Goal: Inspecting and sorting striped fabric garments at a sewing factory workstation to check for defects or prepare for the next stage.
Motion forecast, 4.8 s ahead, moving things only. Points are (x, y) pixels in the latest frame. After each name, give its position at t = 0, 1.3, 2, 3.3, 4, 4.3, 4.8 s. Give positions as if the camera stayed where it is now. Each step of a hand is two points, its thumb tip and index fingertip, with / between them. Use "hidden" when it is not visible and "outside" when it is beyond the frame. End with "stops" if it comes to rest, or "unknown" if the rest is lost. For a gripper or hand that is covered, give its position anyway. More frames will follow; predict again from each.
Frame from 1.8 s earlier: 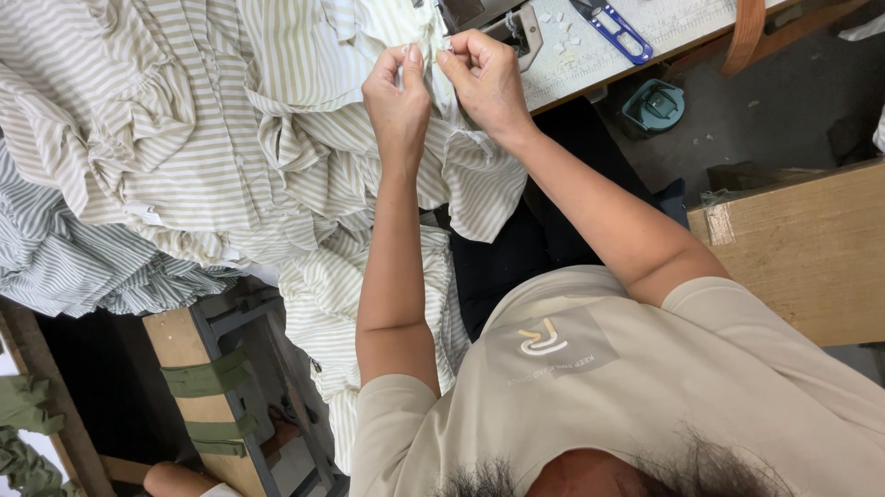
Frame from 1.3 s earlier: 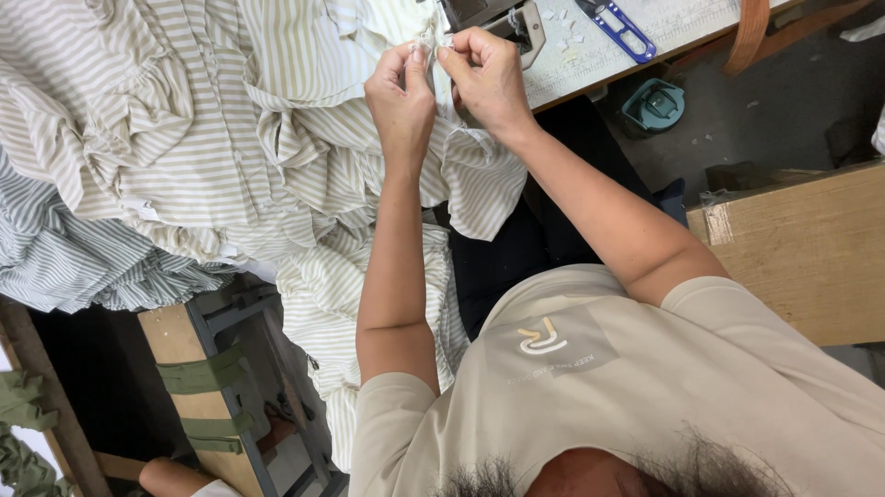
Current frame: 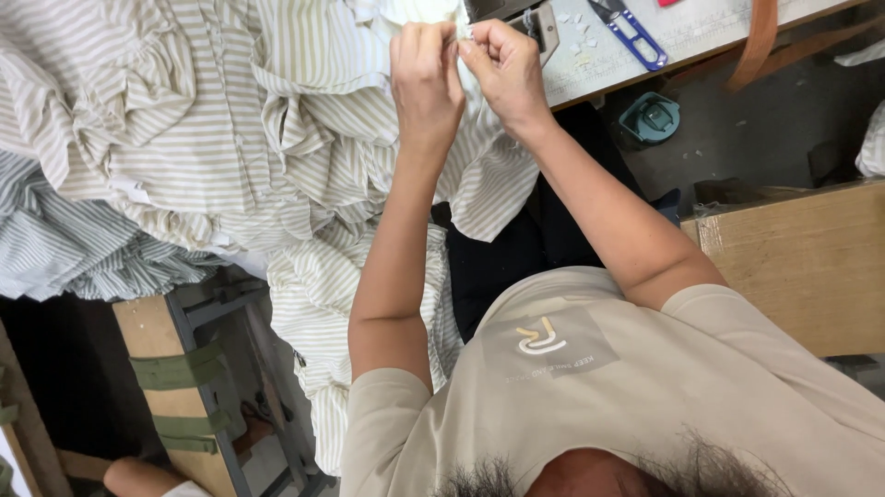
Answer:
left hand: (449, 44)/(453, 35) (443, 48)/(454, 41) (440, 26)/(449, 28) stops
right hand: (460, 43)/(463, 51) (462, 46)/(461, 54) (459, 34)/(461, 46) (458, 67)/(454, 66) (469, 59)/(480, 71) (468, 101)/(507, 113) (495, 121)/(515, 100)

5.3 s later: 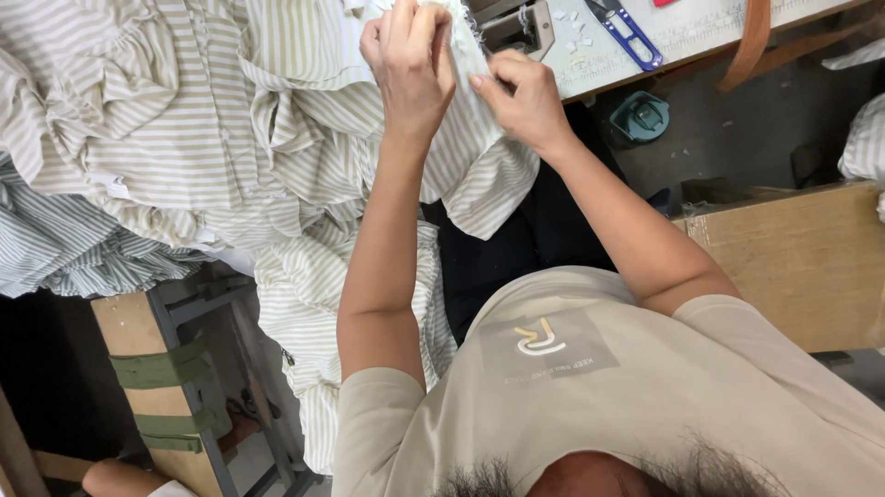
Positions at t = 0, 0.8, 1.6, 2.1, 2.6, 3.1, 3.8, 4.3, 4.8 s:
beige and white striped garment: (364, 102) (365, 100) (367, 96) (372, 93) (366, 89) stops
left hand: (439, 22)/(443, 31) (438, 17)/(450, 23) (437, 26)/(447, 21) (438, 28)/(446, 21) (434, 8)/(441, 2) outside outside outside (434, 7)/outside
right hand: (472, 79)/(494, 91) (462, 95)/(502, 108) (462, 95)/(499, 110) (460, 93)/(500, 111) (459, 84)/(493, 100) (465, 76)/(496, 94) (466, 67)/(487, 88) (462, 59)/(483, 81) (455, 59)/(484, 80)

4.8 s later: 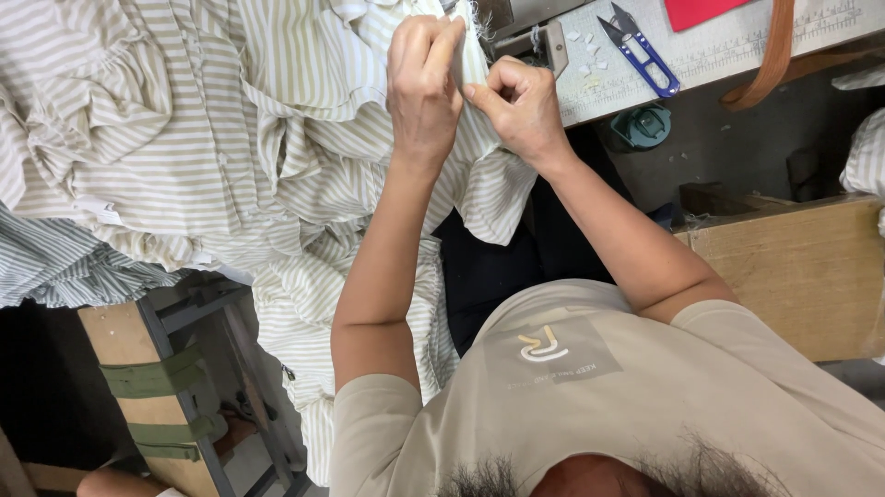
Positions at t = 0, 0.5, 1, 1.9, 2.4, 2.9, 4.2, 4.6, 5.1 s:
beige and white striped garment: (373, 116) (370, 116) (365, 117) (371, 113) (401, 123) (384, 163) (362, 159) (378, 150) (387, 147)
left hand: (449, 38)/(457, 26) (452, 28)/(455, 12) (442, 52)/(453, 25) (215, 79)/(198, 66) (365, 127)/(328, 101) unknown
right hand: (467, 86)/(498, 109) (465, 77)/(492, 99) (458, 64)/(486, 92) (457, 77)/(488, 106) (463, 94)/(499, 123) (474, 167)/(503, 186) (485, 174)/(529, 176) (484, 105)/(514, 99) (510, 112)/(505, 93)

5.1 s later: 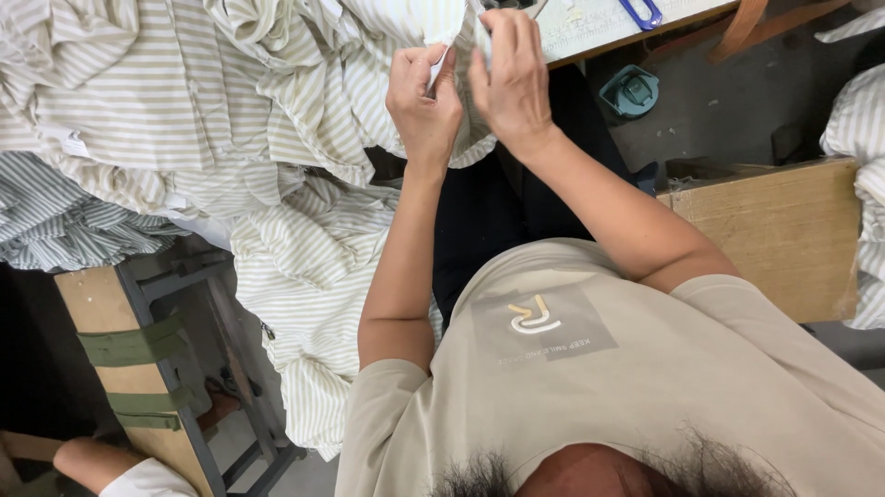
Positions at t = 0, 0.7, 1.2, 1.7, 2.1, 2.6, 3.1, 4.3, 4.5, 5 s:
beige and white striped garment: (368, 76) (370, 79) (368, 85) (368, 85) (375, 86) (377, 87) (347, 74) (342, 46) (346, 54) (352, 49)
left hand: (446, 56)/(447, 50) (451, 52)/(450, 45) (444, 53)/(455, 45) (447, 53)/(457, 45) (450, 76)/(461, 49) (455, 83)/(462, 46) (418, 39)/(415, 19) outside outside outside
right hand: (494, 45)/(488, 22) (468, 34)/(488, 28) (464, 40)/(460, 25) (464, 44)/(463, 43) (462, 45)/(460, 44) (463, 47)/(459, 46) (464, 35)/(466, 47) outside outside outside

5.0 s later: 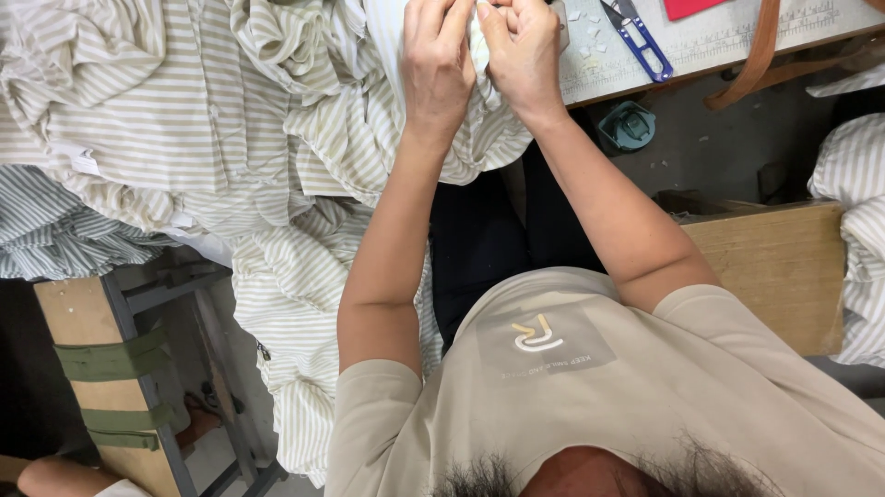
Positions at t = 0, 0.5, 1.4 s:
right hand: (484, 3)/(479, 17) (486, 25)/(490, 16) (487, 19)/(480, 17)

